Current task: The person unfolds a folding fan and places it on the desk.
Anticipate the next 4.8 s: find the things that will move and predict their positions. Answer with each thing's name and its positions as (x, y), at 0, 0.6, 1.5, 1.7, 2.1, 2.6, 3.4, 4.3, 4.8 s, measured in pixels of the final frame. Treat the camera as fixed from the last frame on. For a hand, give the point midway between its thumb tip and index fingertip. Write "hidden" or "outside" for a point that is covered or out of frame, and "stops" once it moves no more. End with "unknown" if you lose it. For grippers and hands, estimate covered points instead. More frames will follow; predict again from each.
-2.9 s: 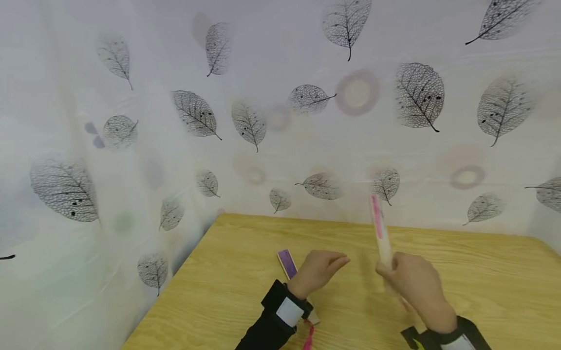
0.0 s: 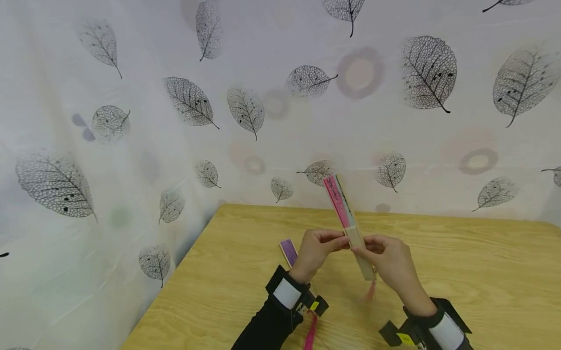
pink folding fan: (350, 227) (351, 227) (353, 224) (353, 223) (354, 223) (354, 223) (356, 221) (358, 217) (359, 216)
right hand: (355, 245) (357, 243) (364, 241) (365, 240) (366, 240) (368, 238) (372, 238) (377, 238) (377, 238)

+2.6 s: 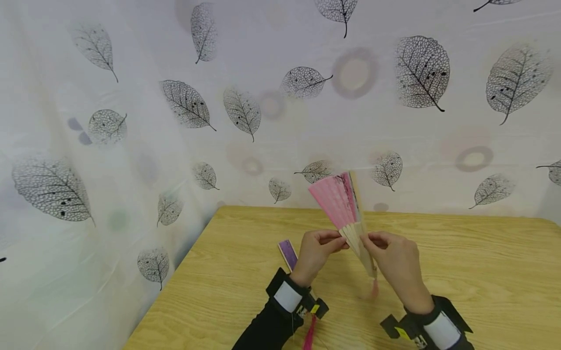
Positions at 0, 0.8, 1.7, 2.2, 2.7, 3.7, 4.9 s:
pink folding fan: (351, 223) (352, 220) (354, 216) (355, 215) (356, 214) (357, 211) (359, 207)
right hand: (364, 237) (368, 237) (373, 237) (374, 237) (374, 236) (380, 236) (384, 233)

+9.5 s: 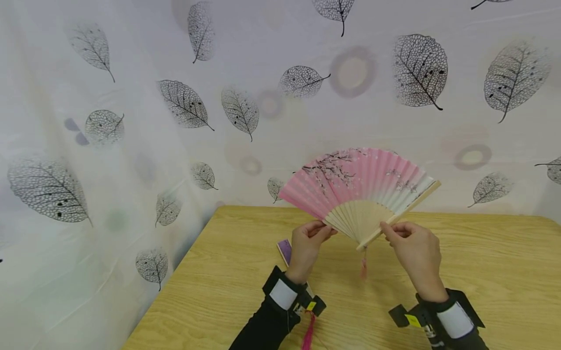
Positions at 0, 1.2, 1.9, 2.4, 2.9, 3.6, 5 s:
pink folding fan: (360, 195) (358, 192) (358, 190) (357, 188) (356, 187) (355, 185) (354, 182)
left hand: (332, 225) (327, 222) (325, 220) (323, 220) (322, 219) (321, 218) (318, 217)

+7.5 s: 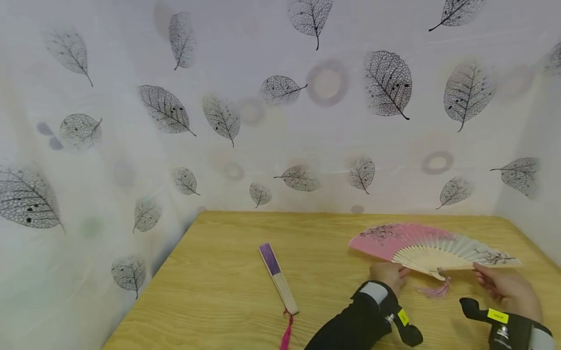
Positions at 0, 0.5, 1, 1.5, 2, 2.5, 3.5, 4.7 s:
pink folding fan: (430, 246) (425, 250) (415, 248) stops
purple folding fan: (279, 278) (279, 278) (279, 278) (279, 278) (277, 274) (293, 230) (299, 219) (302, 216)
left hand: (403, 264) (396, 272) (348, 226) (265, 214) (280, 223) (293, 231) (303, 225) (302, 223)

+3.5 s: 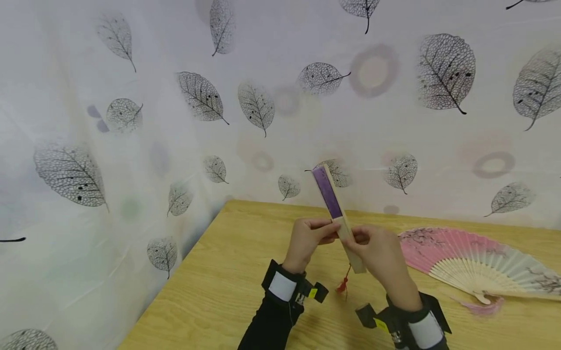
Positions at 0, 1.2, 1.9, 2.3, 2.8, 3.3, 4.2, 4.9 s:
purple folding fan: (339, 218) (342, 214) (343, 213) (343, 212) (344, 211) (345, 210) stops
right hand: (345, 236) (350, 232) (351, 232) (353, 231) (355, 229) (356, 228) (360, 228) (362, 228)

